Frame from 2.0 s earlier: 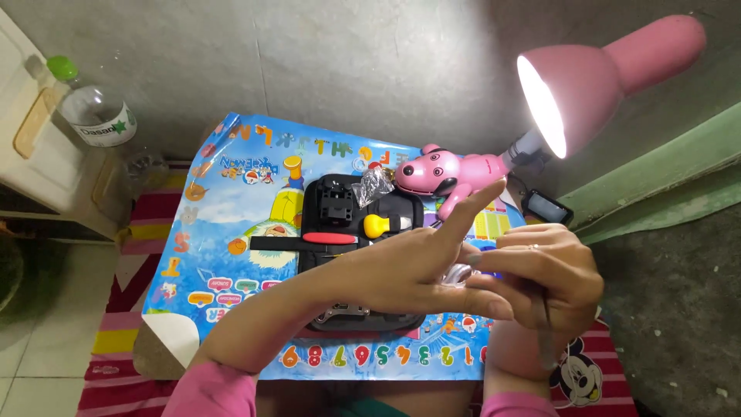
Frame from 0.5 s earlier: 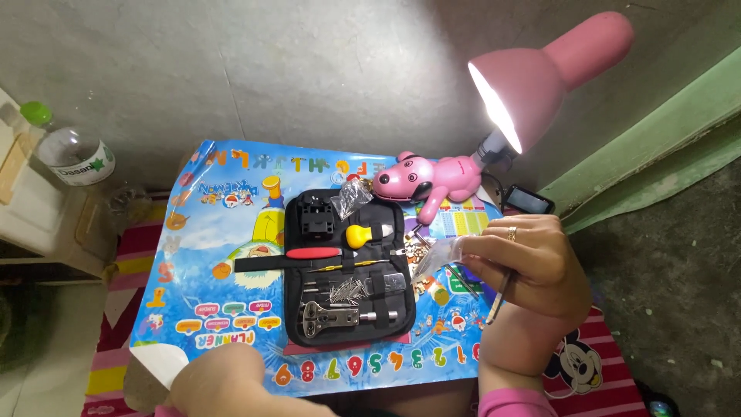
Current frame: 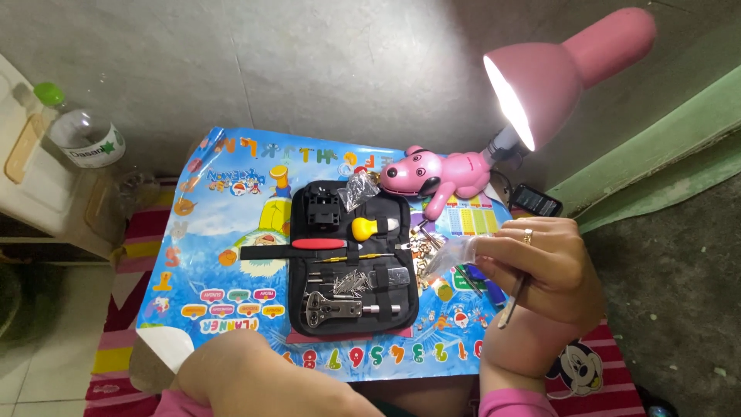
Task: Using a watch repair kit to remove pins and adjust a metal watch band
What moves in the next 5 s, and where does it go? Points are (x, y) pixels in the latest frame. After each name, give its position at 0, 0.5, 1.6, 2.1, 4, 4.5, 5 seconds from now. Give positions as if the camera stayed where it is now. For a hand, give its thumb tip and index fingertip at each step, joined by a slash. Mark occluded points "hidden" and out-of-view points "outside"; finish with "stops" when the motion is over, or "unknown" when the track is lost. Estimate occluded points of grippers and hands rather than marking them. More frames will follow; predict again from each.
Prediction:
small clear plastic bag: (449, 257) (448, 257) (441, 251) (430, 248) (425, 254) (384, 275) (391, 272)
metal tweezers: (512, 299) (513, 299) (501, 295) (482, 287) (475, 288) (418, 316) (421, 307)
right hand: (476, 261)/(472, 249) (476, 262)/(475, 250) (472, 247)/(457, 241) (455, 245)/(444, 241) (450, 250)/(443, 249) (405, 275)/(410, 276) (406, 271)/(394, 265)

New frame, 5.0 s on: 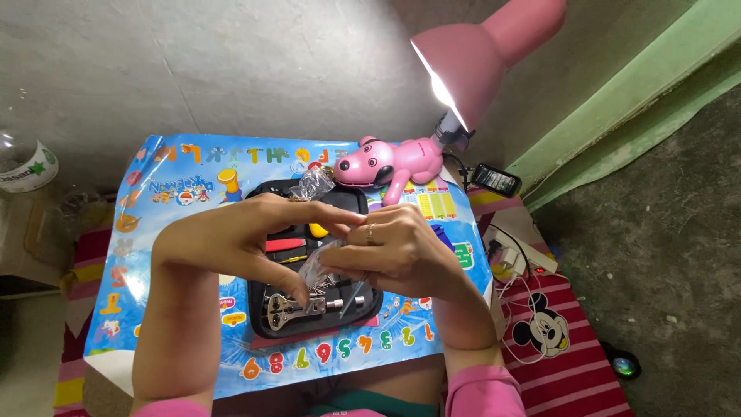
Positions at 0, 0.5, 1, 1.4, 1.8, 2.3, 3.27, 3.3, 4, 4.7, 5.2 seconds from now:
small clear plastic bag: (318, 266) (331, 234) (290, 210) (286, 234) (298, 253) (293, 253) (298, 263) (298, 264) (291, 244) (298, 263) (285, 246)
metal tweezers: (352, 298) (353, 286) (403, 236) (370, 225) (352, 257) (344, 251) (350, 244) stops
left hand: (307, 303)/(360, 220) (327, 261)/(355, 200) (287, 214)/(307, 176) (292, 243)/(305, 213) (292, 274)/(314, 235) (293, 274)/(313, 236) (297, 284)/(319, 247) (297, 284)/(318, 248) (289, 261)/(309, 227) (294, 283)/(317, 248) (280, 260)/(305, 228)
right hand: (332, 264)/(323, 259) (335, 248)/(333, 242) (369, 219)/(337, 218) (337, 224)/(340, 236) (329, 269)/(325, 265) (321, 263)/(322, 260) (330, 257)/(332, 255) stops

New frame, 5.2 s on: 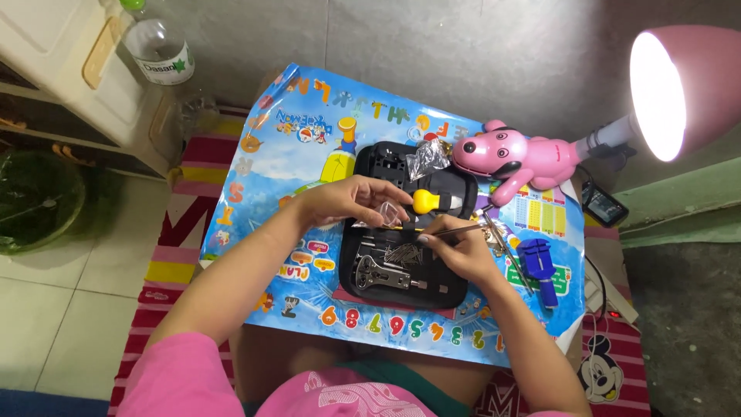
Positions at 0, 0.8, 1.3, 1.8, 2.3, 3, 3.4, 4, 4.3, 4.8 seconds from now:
small clear plastic bag: (389, 214) (390, 216) (391, 221) (395, 231) (394, 219) (395, 225) (395, 229) (396, 218) (396, 223) (395, 232)
left hand: (384, 228)/(411, 202) (385, 234)/(412, 206) (388, 240)/(413, 212) (391, 249)/(417, 222) (392, 239)/(414, 213) (392, 247)/(416, 220) (390, 247)/(415, 221) (390, 235)/(412, 209) (392, 237)/(413, 211) (390, 254)/(416, 226)
right hand: (421, 236)/(425, 238) (417, 241)/(419, 242) (416, 236)/(418, 237) (433, 226)/(434, 228) (417, 236)/(420, 236) (438, 229)/(441, 232) (430, 230)/(433, 234) (411, 239)/(413, 240) (416, 236)/(419, 238) (434, 226)/(437, 230)

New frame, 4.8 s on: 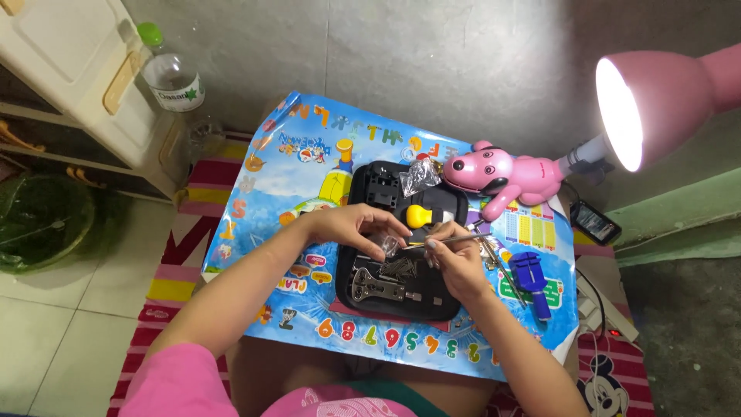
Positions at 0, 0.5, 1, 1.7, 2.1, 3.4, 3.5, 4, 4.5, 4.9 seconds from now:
small clear plastic bag: (389, 244) (390, 247) (386, 227) (386, 230) (388, 231) (390, 231) (388, 231) (390, 236) (391, 254) (387, 239)
metal tweezers: (446, 241) (440, 247) (439, 240) (429, 248) (434, 249) (425, 255) (425, 254) (421, 263) (437, 241) (435, 246)
left hand: (384, 265)/(409, 240) (385, 264)/(410, 238) (381, 238)/(405, 215) (382, 241)/(404, 218) (384, 246)/(405, 222) (385, 242)/(406, 223) (386, 242)/(406, 223) (386, 248)/(407, 228) (384, 268)/(409, 241) (385, 248)/(408, 224)
right hand: (427, 241)/(430, 244) (414, 245)/(416, 242) (415, 240)/(419, 242) (403, 252)/(405, 252) (408, 251)/(412, 253) (402, 261)/(401, 258) (400, 262)/(400, 260) (399, 268)/(400, 266) (420, 242)/(421, 241) (412, 248)/(417, 250)

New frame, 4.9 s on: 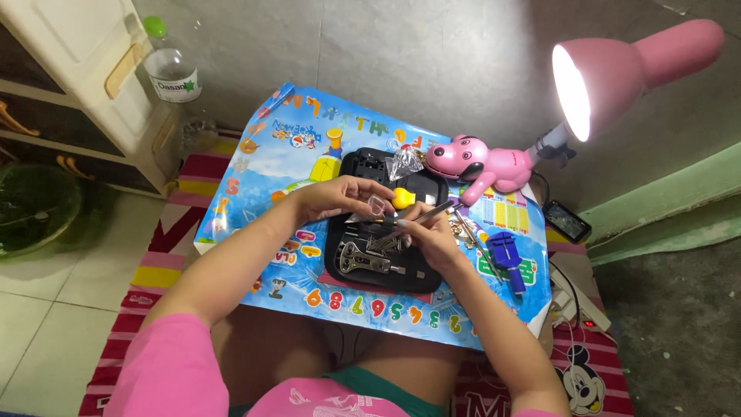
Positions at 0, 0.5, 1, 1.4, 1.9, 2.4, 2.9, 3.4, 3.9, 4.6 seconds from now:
metal tweezers: (419, 219) (408, 221) (407, 228) (403, 229) (431, 214) (435, 210) (421, 215) (406, 224) (402, 226) (432, 206)
left hand: (374, 214)/(395, 196) (375, 210)/(394, 194) (375, 209)/(394, 191) (373, 209)/(392, 192) (372, 222)/(396, 203) (375, 209)/(394, 195) (375, 202)/(393, 193) (376, 194)/(392, 189) (376, 200)/(392, 193) (376, 220)/(395, 203)
right hand: (398, 221)/(403, 224) (382, 230)/(385, 226) (375, 237)/(376, 231) (374, 235)/(376, 231) (412, 219)/(415, 219) (425, 205)/(426, 211) (401, 216)/(404, 219) (381, 230)/(384, 227) (376, 233)/(377, 230) (418, 202)/(422, 207)

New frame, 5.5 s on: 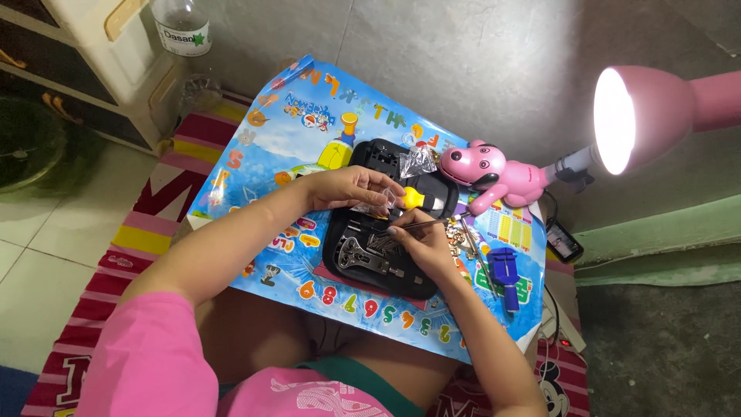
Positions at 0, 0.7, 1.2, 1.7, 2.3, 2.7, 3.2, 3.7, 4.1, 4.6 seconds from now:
small clear plastic bag: (380, 205) (379, 205) (380, 205) (390, 210) (382, 204) (379, 204) (380, 205) (385, 224) (386, 215) (380, 205)
metal tweezers: (415, 226) (417, 224) (412, 231) (437, 218) (438, 214) (411, 229) (424, 222) (432, 221) (427, 221) (415, 233)
left hand: (386, 201)/(403, 194) (386, 203)/(402, 194) (387, 204)/(404, 196) (385, 217)/(406, 204) (385, 208)/(404, 196) (386, 204)/(403, 194) (386, 208)/(404, 197) (378, 236)/(397, 224) (382, 228)/(398, 215) (389, 208)/(403, 199)
right hand: (389, 229)/(392, 225) (396, 227)/(398, 228) (384, 240)/(387, 236) (422, 218)/(423, 220) (420, 213)/(422, 216) (388, 233)/(391, 233) (404, 223)/(408, 225) (415, 220)/(418, 220) (408, 220)/(410, 220) (385, 235)/(391, 238)

